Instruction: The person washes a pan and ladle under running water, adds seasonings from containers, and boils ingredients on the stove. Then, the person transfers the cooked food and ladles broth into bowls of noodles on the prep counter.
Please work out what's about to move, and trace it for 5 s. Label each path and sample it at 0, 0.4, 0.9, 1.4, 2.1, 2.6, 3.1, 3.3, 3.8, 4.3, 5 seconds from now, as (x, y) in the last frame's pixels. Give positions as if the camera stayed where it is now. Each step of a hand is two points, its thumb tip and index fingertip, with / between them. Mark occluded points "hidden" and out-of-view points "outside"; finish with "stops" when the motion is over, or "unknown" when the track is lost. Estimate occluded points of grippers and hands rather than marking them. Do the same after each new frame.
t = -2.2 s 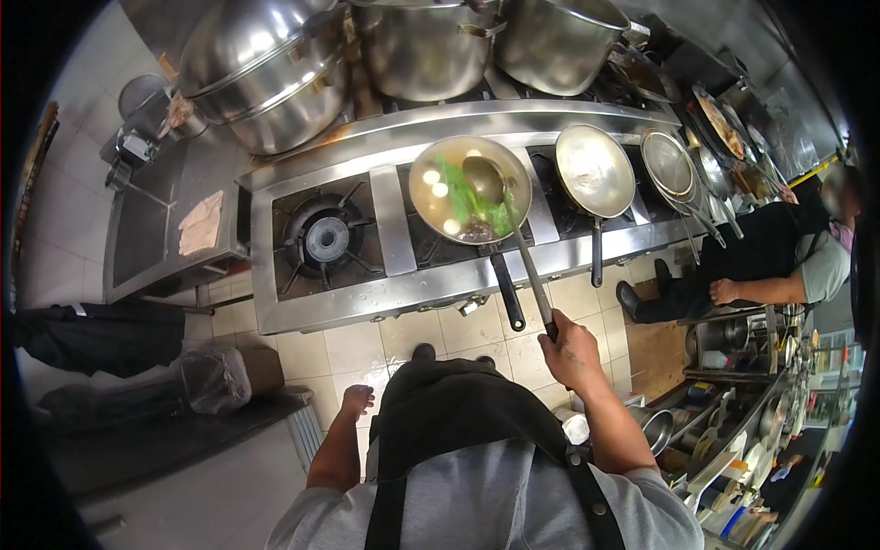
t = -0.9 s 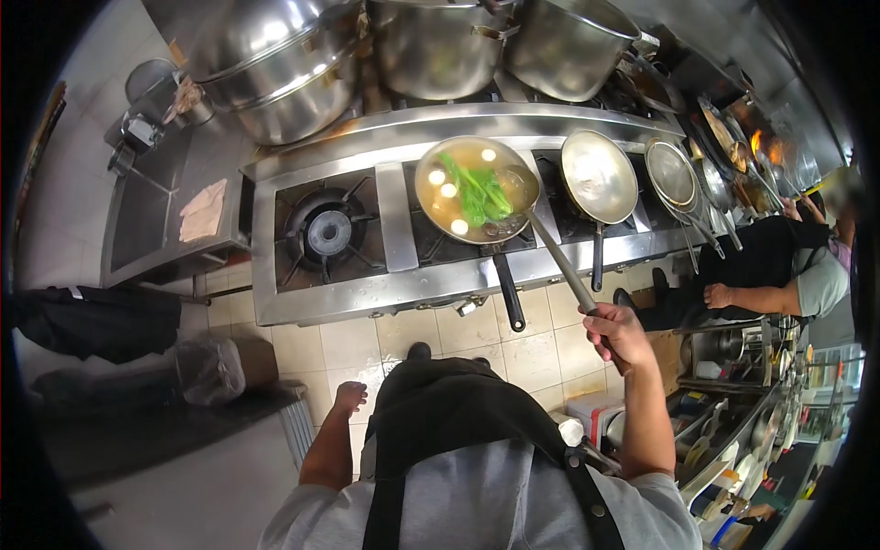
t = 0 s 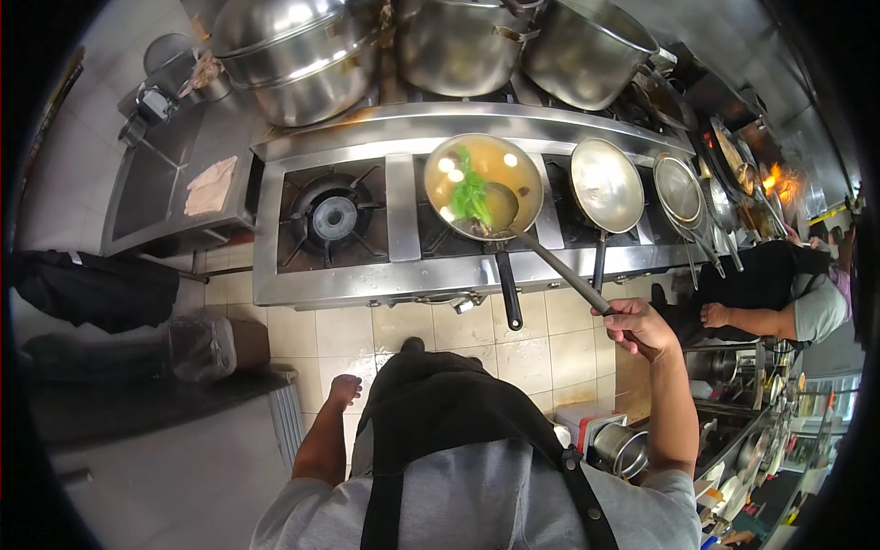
long-handled metal ladle: (551, 258) (547, 266) (558, 251) (552, 238) (541, 246) (548, 248) (535, 257) (524, 259) (520, 273) (517, 272) (499, 255)
right hand: (608, 323)/(596, 316) (600, 326)/(584, 321) (601, 315)/(587, 309) (592, 304)/(579, 296) (566, 310)/(557, 303) (562, 311)/(557, 308) (551, 326)/(551, 328) (545, 331)/(546, 333) (548, 344)/(540, 334) (545, 339)/(538, 333) (519, 321)/(518, 325)

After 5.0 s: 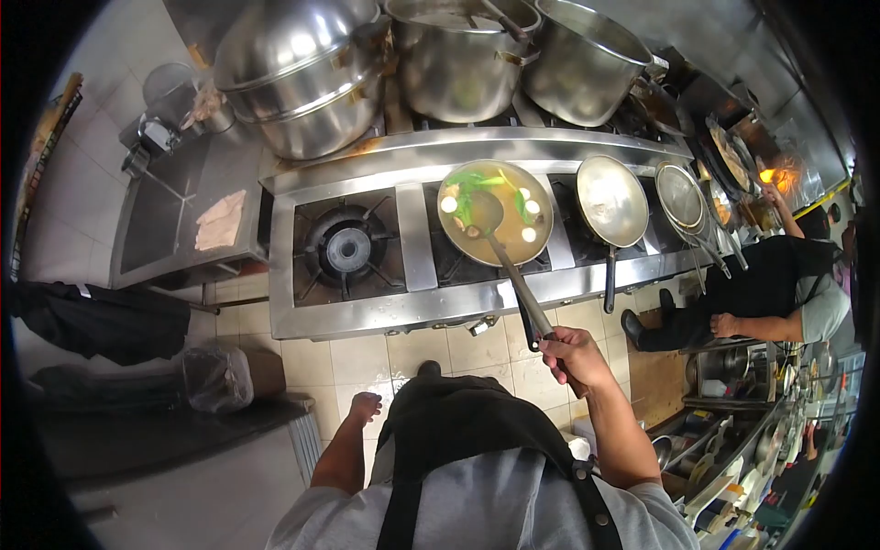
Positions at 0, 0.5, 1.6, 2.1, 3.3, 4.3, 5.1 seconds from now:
long-handled metal ladle: (520, 283) (516, 272) (581, 268) (583, 278) (561, 290) (592, 364) outside
portion of bok choy, white balls and mushrooms: hidden hidden hidden hidden (504, 218) (544, 240) (576, 513)
left hand: (380, 397)/(380, 399) (383, 397)/(383, 399) (386, 413)/(387, 415) (397, 416)/(397, 417) (375, 393)/(374, 394) (377, 367)/(375, 366) (393, 432)/(393, 429)
right hand: (542, 345)/(542, 348) (542, 328)/(535, 326) (623, 319)/(613, 311) (638, 323)/(626, 315) (608, 362)/(593, 353) (597, 456)/(589, 439) outside

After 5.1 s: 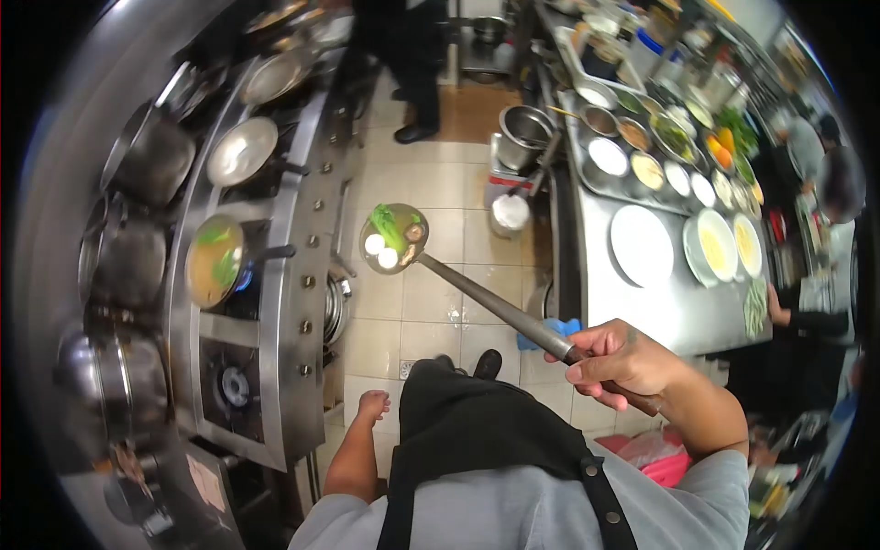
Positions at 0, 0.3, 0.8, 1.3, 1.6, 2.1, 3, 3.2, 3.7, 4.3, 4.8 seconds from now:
long-handled metal ladle: (492, 302) (567, 332) (699, 344) (785, 338) (780, 332) (758, 315) (233, 270) (220, 258) (231, 230) (218, 251) (211, 264)
portion of bok choy, white balls and mushrooms: (392, 236) (479, 233) (647, 236) (760, 255) (760, 259) (743, 261) hidden hidden hidden hidden hidden
left hand: (388, 396)/(389, 395) (386, 382)/(387, 383) (427, 358)/(425, 359) (496, 361)/(493, 363) (482, 378)/(479, 379) (449, 392)/(448, 393) (351, 440)/(357, 442) (379, 467)/(386, 466) (380, 428)/(384, 423) (367, 430)/(372, 429) (351, 424)/(356, 423)
right hand: (571, 377)/(556, 369) (623, 428)/(606, 413) (726, 440)/(712, 423) (799, 411)/(788, 401) (783, 386)/(777, 379) (741, 394)/(751, 381) (305, 308)/(310, 299) (276, 273)/(276, 266) (275, 237)/(280, 232) (255, 243)/(258, 244) (242, 250)/(244, 254)

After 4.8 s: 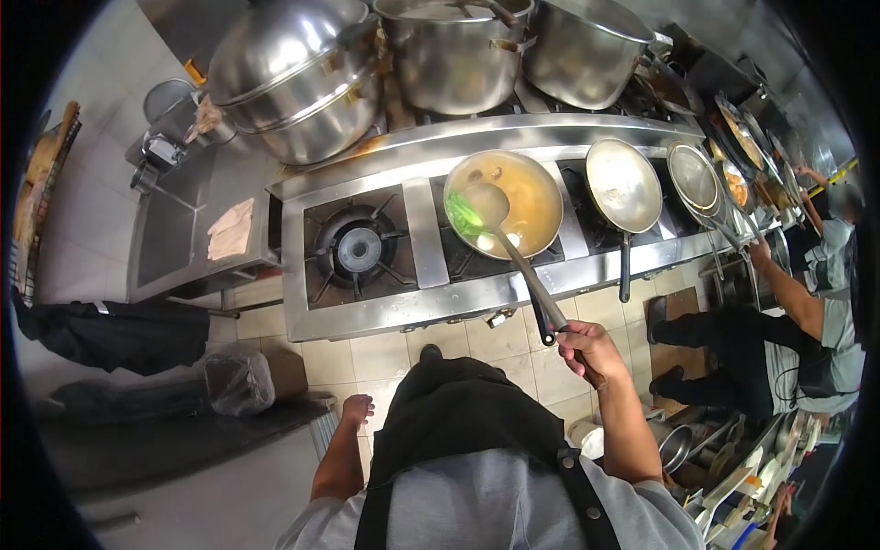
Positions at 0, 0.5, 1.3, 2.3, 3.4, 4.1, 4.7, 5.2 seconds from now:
long-handled metal ladle: (528, 274) (541, 268) (548, 232) (548, 239) (581, 273) (557, 279) (541, 265) (546, 254)
portion of bok choy, white balls and mushrooms: (470, 220) (470, 220) (470, 220) (470, 220) (470, 220) (470, 220) (479, 205) (491, 198)
left hand: (370, 399)/(372, 398) (367, 403)/(369, 403) (369, 403)/(371, 403) (369, 408)/(373, 408) (370, 410)/(372, 410) (371, 415)/(373, 414) stops
right hand: (560, 337)/(552, 332) (579, 323)/(565, 318) (586, 262)/(574, 268) (577, 282)/(567, 280) (620, 340)/(612, 331) (601, 343)/(594, 332) (586, 313)/(574, 309) (595, 304)/(582, 301)

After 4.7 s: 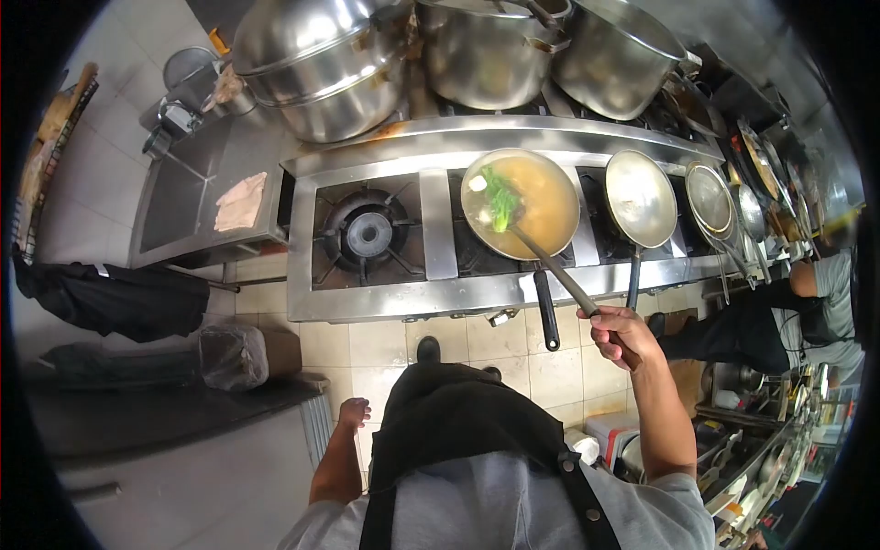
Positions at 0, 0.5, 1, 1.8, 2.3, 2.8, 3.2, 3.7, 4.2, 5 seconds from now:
long-handled metal ladle: (555, 269) (563, 259) (573, 265) (572, 240) (568, 236) (565, 238) (571, 243) (567, 247) (556, 242) (545, 259)
portion of bok choy, white balls and mushrooms: (496, 202) (504, 191) (515, 194) (512, 177) (497, 177) (491, 170) (500, 171) stops
left hand: (367, 402)/(368, 401) (368, 404)/(370, 404) (369, 400)/(371, 399) (368, 395)/(370, 395) (374, 383)/(376, 382) (364, 381)/(365, 380) (366, 377)/(367, 376) (368, 381)/(369, 380) stops
right hand: (596, 323)/(584, 317) (606, 314)/(593, 310) (616, 325)/(602, 320) (604, 279)/(593, 281) (599, 272)/(592, 276) (601, 278)/(589, 282) (603, 287)/(592, 290) (590, 282)/(582, 286) (582, 276)/(571, 279) (574, 329)/(563, 320)

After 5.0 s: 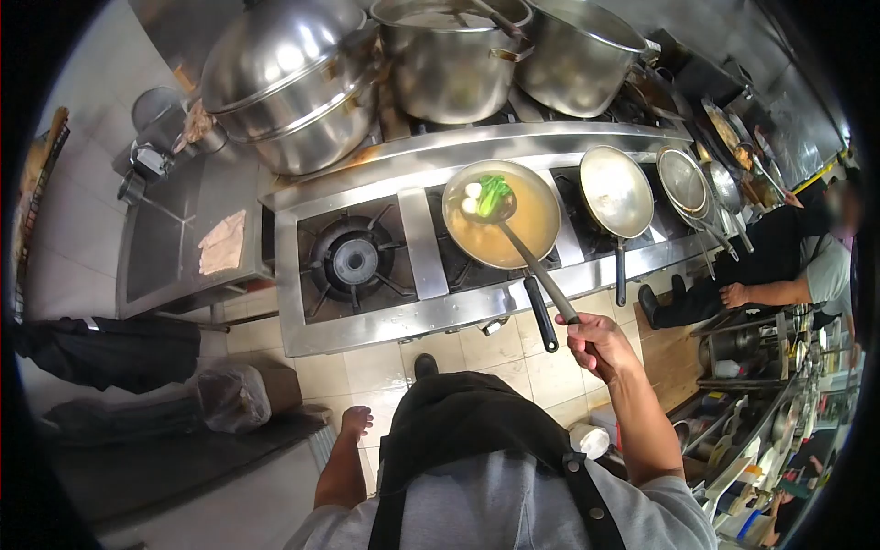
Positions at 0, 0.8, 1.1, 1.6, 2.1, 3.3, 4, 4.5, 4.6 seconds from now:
long-handled metal ladle: (536, 267) (550, 304) (551, 309) (558, 321) (582, 323) outside hidden outside outside
portion of bok choy, white balls and mushrooms: (487, 197) (497, 227) (502, 230) (511, 236) (525, 242) outside hidden outside outside
left hand: (369, 410)/(369, 409) (374, 419)/(376, 419) (379, 425)/(381, 424) (390, 431)/(393, 430) (395, 435)/(396, 434) (405, 411)/(405, 409) (439, 474)/(438, 470) (432, 457)/(427, 453) (428, 453)/(422, 450)
right hand: (572, 329)/(561, 322) (577, 375)/(569, 365) (574, 385)/(567, 374) (574, 393)/(580, 394) (606, 374)/(594, 368) outside unknown

